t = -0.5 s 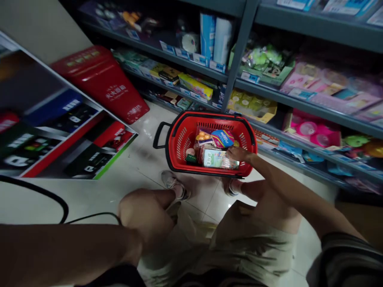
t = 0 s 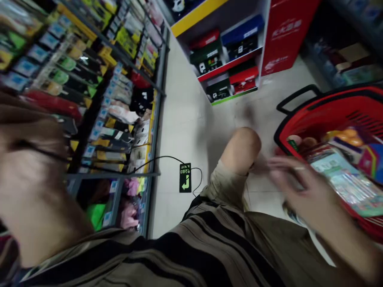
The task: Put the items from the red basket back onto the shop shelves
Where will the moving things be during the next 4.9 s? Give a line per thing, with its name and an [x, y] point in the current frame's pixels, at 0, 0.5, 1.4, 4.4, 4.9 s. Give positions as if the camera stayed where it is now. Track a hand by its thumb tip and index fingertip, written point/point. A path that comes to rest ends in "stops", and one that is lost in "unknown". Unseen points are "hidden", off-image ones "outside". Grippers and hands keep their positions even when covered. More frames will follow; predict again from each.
thin black cable: hidden [162, 214] [166, 205] [180, 220] [170, 235]
right hand: [279, 175]/[276, 156] [171, 190]/[168, 206] [178, 207]/[180, 221] [190, 212]/[190, 211] [178, 227]/[177, 228]

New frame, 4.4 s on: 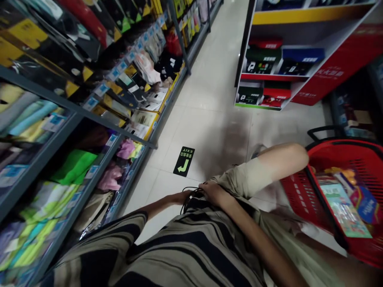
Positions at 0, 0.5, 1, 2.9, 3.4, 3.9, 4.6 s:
thin black cable: [189, 196] [176, 207] [180, 203] [187, 204] [187, 205] [178, 210] [191, 206]
right hand: [202, 192]/[200, 191] [189, 201]/[185, 202] [199, 193]/[198, 190] unknown

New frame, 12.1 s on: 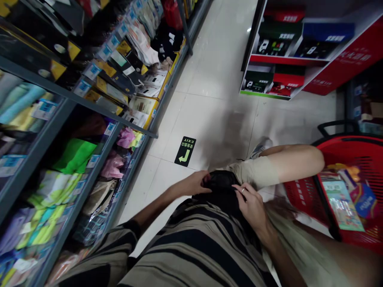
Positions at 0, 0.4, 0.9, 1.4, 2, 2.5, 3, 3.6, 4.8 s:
left hand: [209, 190]/[208, 183] [193, 204]/[196, 201] [195, 194]/[190, 200] [198, 188]/[194, 189] [234, 200]/[224, 191] [188, 183]/[180, 189] [210, 191]/[201, 193] [215, 187]/[210, 189] [255, 143]/[247, 141]
right hand: [237, 190]/[230, 185] [229, 187]/[222, 183] [228, 190]/[233, 191] [236, 199]/[233, 196] [230, 201]/[229, 199] [242, 205]/[241, 202] [238, 204]/[236, 201] [221, 192]/[217, 187] [327, 213]/[316, 202]

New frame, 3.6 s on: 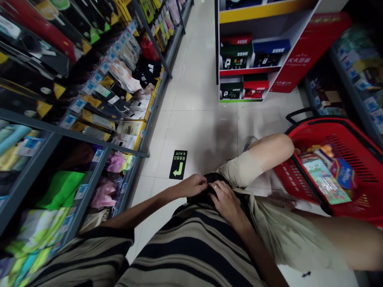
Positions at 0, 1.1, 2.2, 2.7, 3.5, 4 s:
green board game box: [326, 181] [326, 181] [326, 181] [321, 176] outside outside
left hand: [206, 188]/[202, 192] [233, 140]/[228, 140] [311, 148]/[304, 146] [312, 170]/[302, 162] outside outside
right hand: [214, 192]/[210, 188] [307, 189]/[297, 181] [290, 190]/[294, 181] [324, 194]/[332, 198] outside outside

